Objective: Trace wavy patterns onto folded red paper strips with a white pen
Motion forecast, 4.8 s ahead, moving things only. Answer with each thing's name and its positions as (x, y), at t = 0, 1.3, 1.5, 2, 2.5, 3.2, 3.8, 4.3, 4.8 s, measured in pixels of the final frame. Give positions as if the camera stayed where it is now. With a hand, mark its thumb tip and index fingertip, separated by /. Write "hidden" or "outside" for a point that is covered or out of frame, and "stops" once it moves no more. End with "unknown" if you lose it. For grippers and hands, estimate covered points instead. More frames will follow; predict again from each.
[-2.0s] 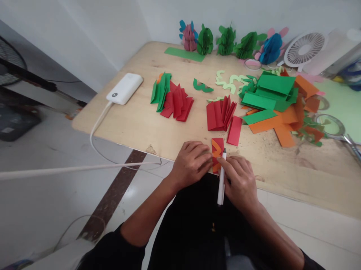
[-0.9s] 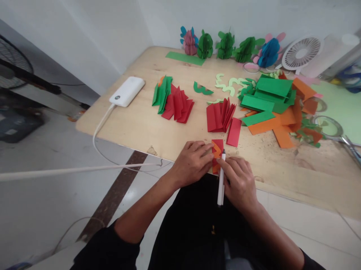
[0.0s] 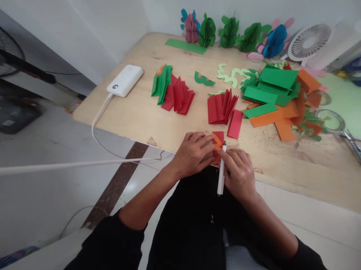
white pen: (222, 170) (236, 138) (236, 139) (237, 142) (241, 151) (244, 157) (244, 160) (244, 163) (247, 157)
right hand: (225, 161)/(216, 150) (217, 133)/(214, 132) (217, 134)/(214, 132) (218, 135)/(216, 135) (223, 142)/(221, 141) (226, 148)/(223, 146) (228, 150)/(224, 148) stops

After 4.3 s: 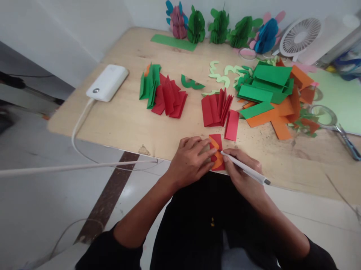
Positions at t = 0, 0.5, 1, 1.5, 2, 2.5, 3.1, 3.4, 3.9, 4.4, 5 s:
white pen: (245, 167) (247, 161) (249, 165) (250, 167) (252, 171) (252, 175) (257, 178) (252, 182) (247, 183) stops
right hand: (226, 157)/(222, 155) (225, 155)/(223, 154) (227, 157)/(224, 156) (228, 159)/(225, 157) (230, 161)/(227, 160) (231, 163)/(228, 163) (234, 165)/(230, 163) (227, 171)/(223, 171) (223, 173)/(219, 175) stops

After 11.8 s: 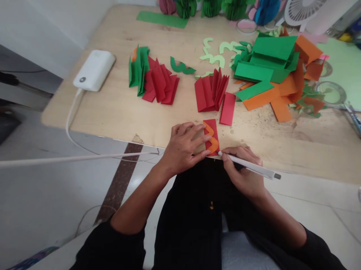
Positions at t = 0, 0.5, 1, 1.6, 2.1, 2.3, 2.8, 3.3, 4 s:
white pen: (249, 165) (250, 165) (250, 165) (248, 166) (246, 165) (245, 165) (242, 164) (244, 165) (233, 171)
right hand: (225, 155)/(222, 157) (226, 153)/(224, 155) (227, 152)/(225, 154) (227, 151)/(224, 153) (226, 151)/(223, 151) (226, 150)/(223, 151) (224, 150)/(221, 149) (226, 150)/(219, 141) (219, 150)/(214, 141)

